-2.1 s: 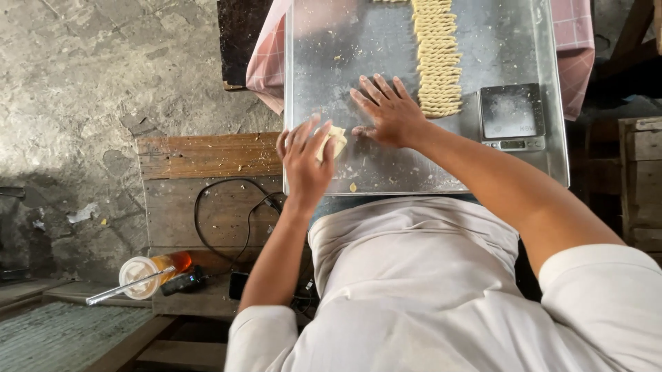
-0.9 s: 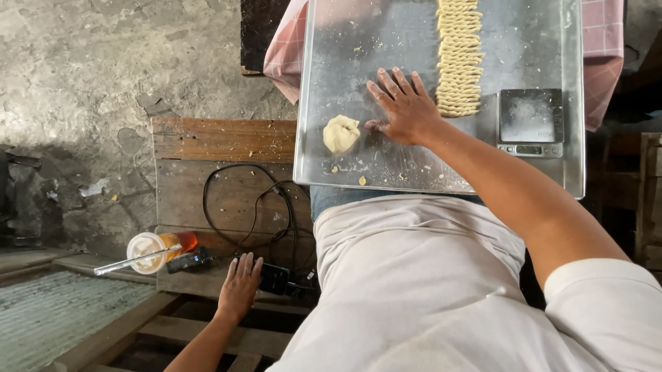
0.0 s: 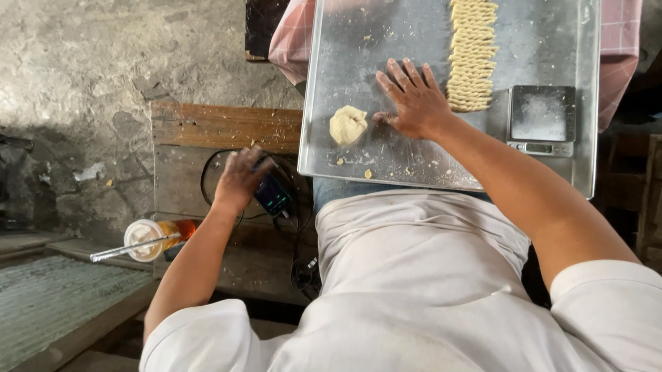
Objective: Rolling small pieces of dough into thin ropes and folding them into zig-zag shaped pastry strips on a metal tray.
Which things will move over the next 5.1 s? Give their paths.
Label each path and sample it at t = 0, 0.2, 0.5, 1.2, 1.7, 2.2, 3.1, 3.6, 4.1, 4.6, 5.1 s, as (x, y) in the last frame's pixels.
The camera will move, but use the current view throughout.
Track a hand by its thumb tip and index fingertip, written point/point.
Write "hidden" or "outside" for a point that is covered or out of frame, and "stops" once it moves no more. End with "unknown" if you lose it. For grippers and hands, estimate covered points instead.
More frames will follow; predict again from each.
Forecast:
small strip of dough: hidden hidden hidden hidden (415, 114) (413, 115) (419, 132) (429, 125) (434, 120) hidden hidden
black smartphone: (269, 192) (265, 186) (270, 191) (289, 268) (304, 278) stops
looped black cable: (243, 188) (244, 190) (244, 190) (261, 199) (255, 220) stops
left hand: (238, 185)/(271, 161) (230, 184)/(224, 151) (271, 161)/(251, 157) (287, 241)/(264, 227) (284, 248)/(258, 224) (271, 237)/(252, 226) (398, 147)/(406, 114) (427, 127)/(429, 116) (426, 127)/(430, 124) (374, 127)/(366, 103) (362, 123)/(366, 114)
right hand: (373, 117)/(379, 73) (373, 116)/(379, 72) (375, 116)/(379, 73) (374, 115)/(380, 72) (408, 78)/(402, 65) (418, 114)/(417, 113) (427, 144)/(426, 131) (430, 118)/(434, 116) (435, 120)/(428, 113) (394, 134)/(397, 104) (367, 101)/(380, 58)

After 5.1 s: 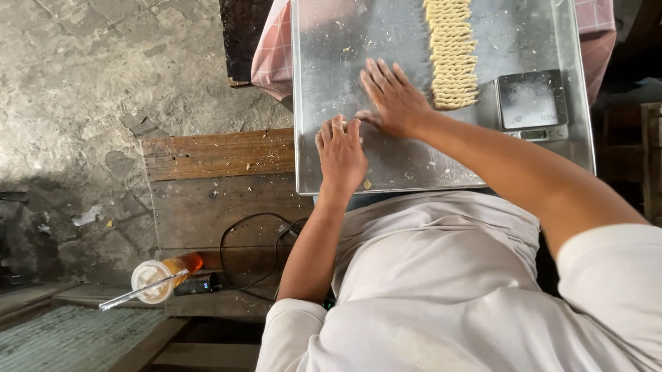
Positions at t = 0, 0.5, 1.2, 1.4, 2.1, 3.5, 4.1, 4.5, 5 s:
left hand: (353, 138)/(356, 128) (358, 137)/(351, 134) (343, 140)/(343, 129) (351, 141)/(344, 130) (348, 131)/(344, 131) (393, 144)/(386, 107) (385, 135)/(383, 105) (391, 157)/(384, 126) (394, 156)/(392, 124)
right hand: (356, 115)/(362, 72) (356, 105)/(358, 67) (352, 111)/(351, 72) (357, 129)/(353, 88) (362, 154)/(363, 114) (399, 133)/(389, 98) (395, 128)/(392, 95) (413, 153)/(410, 120) (401, 151)/(401, 119)

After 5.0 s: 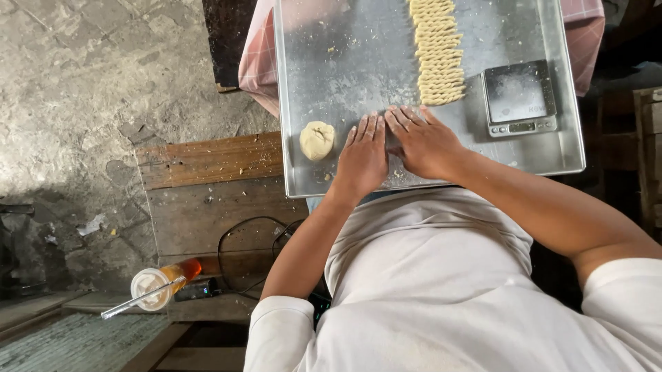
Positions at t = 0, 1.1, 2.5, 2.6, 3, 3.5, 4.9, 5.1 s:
left hand: (383, 155)/(380, 122) (389, 161)/(384, 136) (405, 162)/(389, 137) (407, 155)/(389, 130) (401, 165)/(385, 142) (405, 159)/(391, 131) (412, 155)/(402, 134) (411, 152)/(401, 128)
right hand: (388, 149)/(388, 117) (395, 161)/(390, 131) (411, 158)/(413, 128) (409, 151)/(413, 121) (418, 163)/(417, 135) (400, 157)/(404, 142) (421, 155)/(420, 133) (421, 148)/(421, 123)

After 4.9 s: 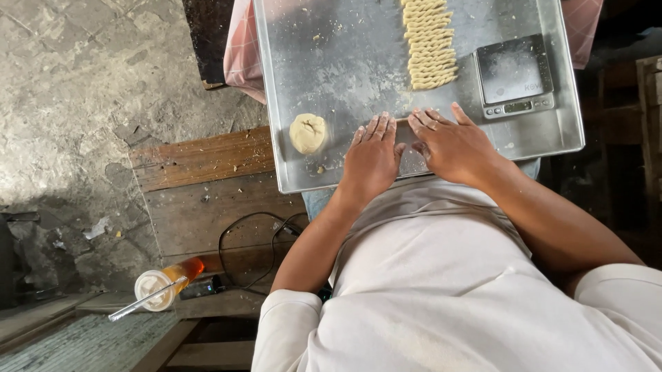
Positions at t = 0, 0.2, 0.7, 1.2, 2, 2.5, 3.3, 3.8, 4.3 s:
small strip of dough: (401, 119) (402, 116) (400, 114) (400, 119) (402, 124) (408, 132) (412, 142) (410, 137) (410, 137)
left hand: (404, 144)/(392, 122) (402, 141)/(391, 117) (380, 140)/(371, 119) (367, 129)/(367, 126) (402, 137)/(400, 138) (403, 125)/(409, 112) (401, 148)/(401, 149) (395, 138)/(397, 141) (391, 142)/(392, 150)
right hand: (412, 144)/(410, 121) (412, 136)/(411, 110) (432, 130)/(428, 107) (435, 122)/(433, 120) (406, 133)/(406, 129) (422, 138)/(418, 132) (430, 138)/(425, 136) (430, 137)/(424, 132) (424, 136)/(422, 133)

